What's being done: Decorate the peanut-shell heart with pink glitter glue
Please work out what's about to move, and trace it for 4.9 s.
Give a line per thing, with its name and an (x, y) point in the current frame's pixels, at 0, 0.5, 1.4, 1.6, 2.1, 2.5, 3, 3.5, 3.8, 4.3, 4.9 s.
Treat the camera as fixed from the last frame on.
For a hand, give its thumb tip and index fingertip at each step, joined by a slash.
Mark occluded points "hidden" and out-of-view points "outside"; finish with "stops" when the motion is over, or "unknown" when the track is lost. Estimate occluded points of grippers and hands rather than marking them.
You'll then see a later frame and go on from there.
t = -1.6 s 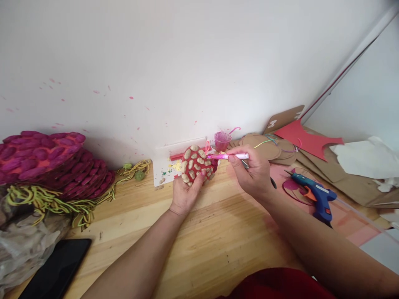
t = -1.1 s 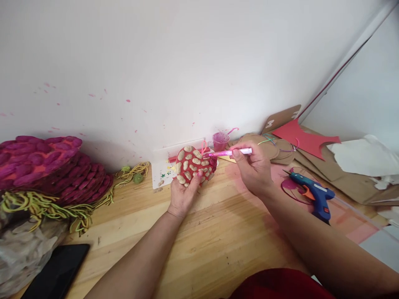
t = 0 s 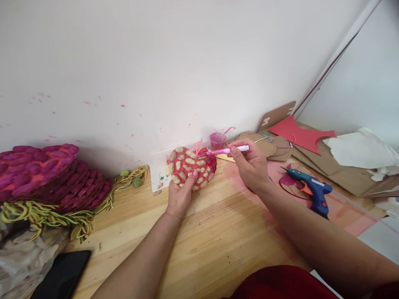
pink and white glitter glue pen: (227, 150) (224, 155) (223, 155) (222, 157) (222, 156) (217, 162) (218, 162) (218, 159) (217, 161) (218, 160) (224, 150)
left hand: (197, 172)/(192, 161) (200, 173)/(199, 166) (201, 175)/(201, 171) (201, 174)/(201, 169) (201, 173)/(200, 167) (198, 172)/(198, 166) (198, 172)/(197, 167) (196, 172)/(195, 166) stops
right hand: (231, 147)/(230, 149) (227, 153)/(225, 153) (226, 155)/(224, 156) (226, 156)/(224, 155) (226, 156)/(223, 156) (220, 163)/(218, 164) (221, 163)/(219, 162) (222, 161)/(220, 160) (221, 161)/(219, 161) (222, 159)/(220, 159) (230, 148)/(229, 147)

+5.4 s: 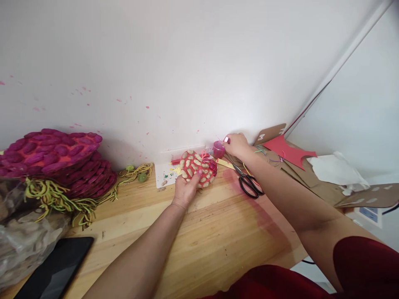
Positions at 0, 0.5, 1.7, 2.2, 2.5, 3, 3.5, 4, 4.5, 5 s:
pink and white glitter glue pen: (224, 143) (222, 140) (221, 161) (221, 161) (219, 163) (220, 164) (219, 166) (222, 164) (221, 163) (223, 161)
right hand: (222, 142)/(225, 143) (219, 141)/(222, 142) (223, 159)/(222, 159) (223, 161)/(222, 160) (221, 164)/(219, 163) (221, 166)/(218, 164) (219, 167)/(217, 167) (222, 165)/(219, 165) (223, 164)/(220, 163) (225, 162)/(223, 161)

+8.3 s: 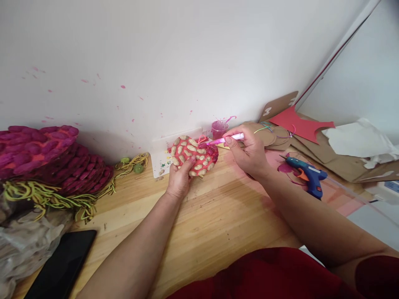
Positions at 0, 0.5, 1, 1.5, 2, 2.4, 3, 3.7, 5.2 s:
pink and white glitter glue pen: (224, 140) (224, 142) (225, 142) (224, 141) (217, 148) stops
left hand: (199, 155)/(194, 152) (199, 155)/(194, 152) (198, 155)/(193, 151) (200, 157)/(195, 152) (201, 157)/(197, 152) (201, 158)/(198, 155) (199, 156)/(196, 154) (200, 158)/(199, 154) (202, 159)/(202, 155)
right hand: (226, 138)/(225, 139) (226, 139)/(225, 139) (227, 139)/(226, 141) (226, 140)/(225, 141) (219, 149)/(215, 150) (221, 148)/(219, 149) (224, 144)/(222, 144) stops

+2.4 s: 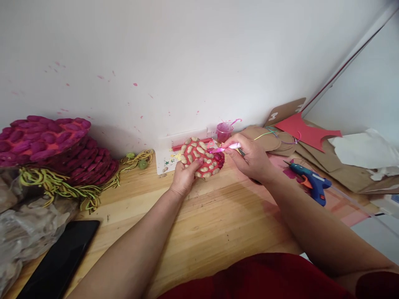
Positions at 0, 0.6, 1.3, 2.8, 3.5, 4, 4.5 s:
right hand: (225, 149)/(223, 150) (229, 146)/(227, 146) (227, 145)/(225, 145) (227, 145)/(226, 146) (229, 144)/(227, 144) stops

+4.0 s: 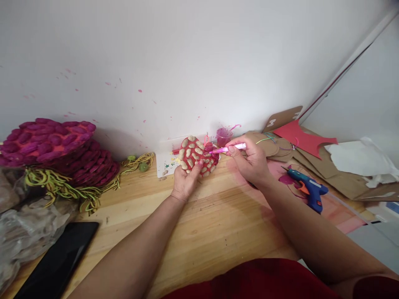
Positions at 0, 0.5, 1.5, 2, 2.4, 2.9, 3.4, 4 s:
pink and white glitter glue pen: (226, 149) (224, 149) (227, 148) (227, 148) (225, 149) (226, 149) (222, 152) (206, 171)
left hand: (203, 161)/(204, 159) (203, 160)/(203, 156) (203, 160)/(204, 158) (205, 160)/(205, 157) (205, 160)/(205, 158) (203, 161)/(204, 157) (203, 161)/(203, 157) (203, 159)/(201, 169)
right hand: (229, 148)/(227, 148) (228, 148)/(227, 148) (231, 146)/(228, 146) (231, 147)/(228, 146) (228, 149)/(226, 148) (229, 149)/(226, 148) (223, 156)/(220, 154) (211, 174)/(201, 172)

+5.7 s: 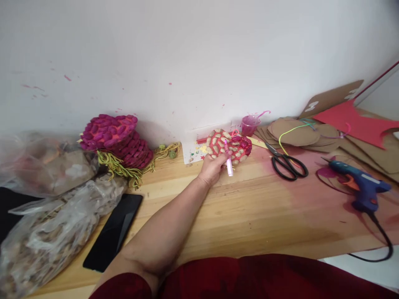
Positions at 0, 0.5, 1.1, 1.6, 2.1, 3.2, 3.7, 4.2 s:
pink and white glitter glue pen: (228, 160) (229, 163) (229, 163) (259, 124) (254, 117) (267, 118) (254, 135) (255, 134)
left hand: (236, 152)/(225, 159) (236, 151)/(226, 158) (233, 149)/(229, 154) (228, 145)/(225, 160) (227, 148)/(226, 149) (227, 147)/(227, 145) unknown

